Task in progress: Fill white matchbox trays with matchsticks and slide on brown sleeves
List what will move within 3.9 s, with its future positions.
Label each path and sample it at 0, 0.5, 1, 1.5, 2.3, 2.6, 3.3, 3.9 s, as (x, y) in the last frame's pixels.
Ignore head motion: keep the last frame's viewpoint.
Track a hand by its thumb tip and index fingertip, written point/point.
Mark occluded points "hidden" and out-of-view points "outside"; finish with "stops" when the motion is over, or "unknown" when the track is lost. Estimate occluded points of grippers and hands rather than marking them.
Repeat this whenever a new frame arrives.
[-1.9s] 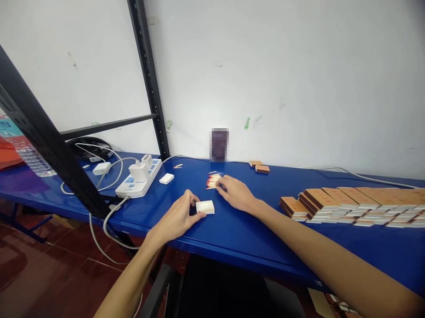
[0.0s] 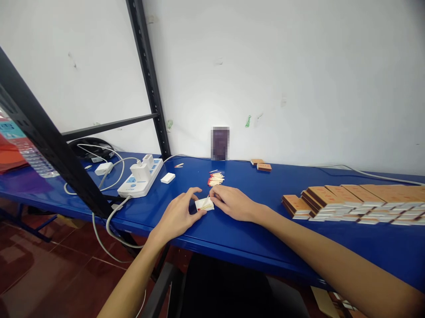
right hand: (213, 198)/(213, 201) (211, 197)/(211, 200) (212, 196)/(215, 200) (198, 203)/(199, 204) (219, 185)/(218, 185) (217, 187)/(218, 188) (219, 187)/(218, 187) (221, 188)/(218, 187)

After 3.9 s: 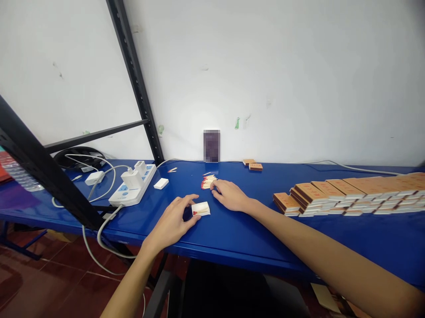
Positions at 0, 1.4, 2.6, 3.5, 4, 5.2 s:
left hand: (198, 214)/(201, 197) (199, 214)/(200, 195) (198, 212)/(199, 198) (197, 212)/(198, 196) (199, 213)/(205, 207) (199, 213)/(202, 204)

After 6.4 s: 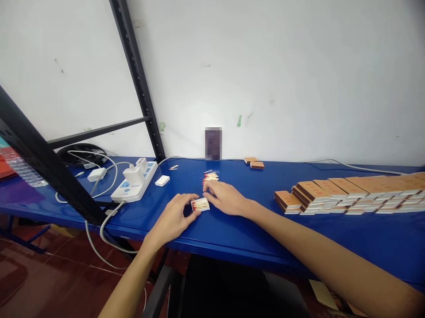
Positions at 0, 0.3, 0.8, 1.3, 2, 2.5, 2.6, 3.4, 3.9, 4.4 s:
red-tipped matchstick: hidden (208, 188) (209, 189) (208, 190) (205, 193) (202, 195) (202, 197) (204, 197) (201, 197) hidden
left hand: (199, 211)/(200, 198) (200, 211)/(202, 206) (198, 209)/(198, 190) (198, 210)/(200, 192) (200, 211)/(201, 200) (199, 210)/(200, 198) (199, 211)/(199, 197) (200, 212)/(205, 199) (194, 203)/(199, 194) (198, 209)/(200, 194)
right hand: (207, 193)/(206, 193) (213, 187)/(214, 189) (212, 186)/(213, 188) (213, 187)/(213, 191) (208, 191)/(206, 195) (207, 193)/(208, 198) (204, 198)/(206, 202) (214, 183)/(215, 188) (208, 198)/(208, 201) (210, 201)/(210, 203)

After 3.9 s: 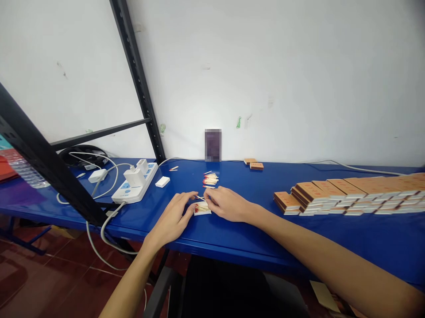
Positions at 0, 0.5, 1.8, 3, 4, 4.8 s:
left hand: (194, 204)/(199, 195) (198, 210)/(200, 195) (201, 213)/(205, 209) (201, 213)/(204, 209) (199, 213)/(201, 194) (200, 212)/(202, 201)
right hand: (208, 199)/(208, 202) (210, 202)/(210, 204) (214, 188)/(216, 191) (215, 186)/(216, 189) (213, 191)/(215, 194) (216, 188)/(216, 190)

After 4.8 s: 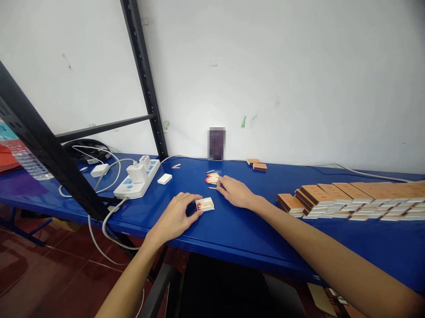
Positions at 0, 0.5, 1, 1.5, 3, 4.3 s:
right hand: (218, 187)/(219, 189) (214, 184)/(214, 189) (217, 183)/(218, 186) (211, 193)/(211, 194) (216, 184)/(218, 188) (210, 194)/(211, 198)

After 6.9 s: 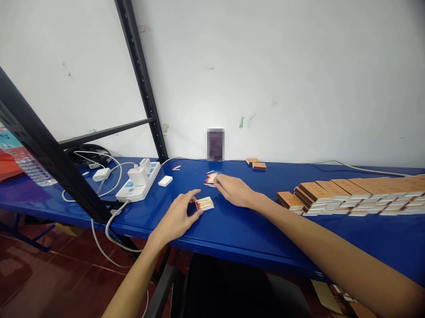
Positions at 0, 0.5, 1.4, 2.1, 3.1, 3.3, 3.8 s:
right hand: (215, 184)/(217, 189) (217, 186)/(219, 189) (218, 184)/(218, 185) (214, 194)/(214, 196) (211, 198)/(213, 203) (210, 199)/(211, 204) (212, 186)/(212, 186)

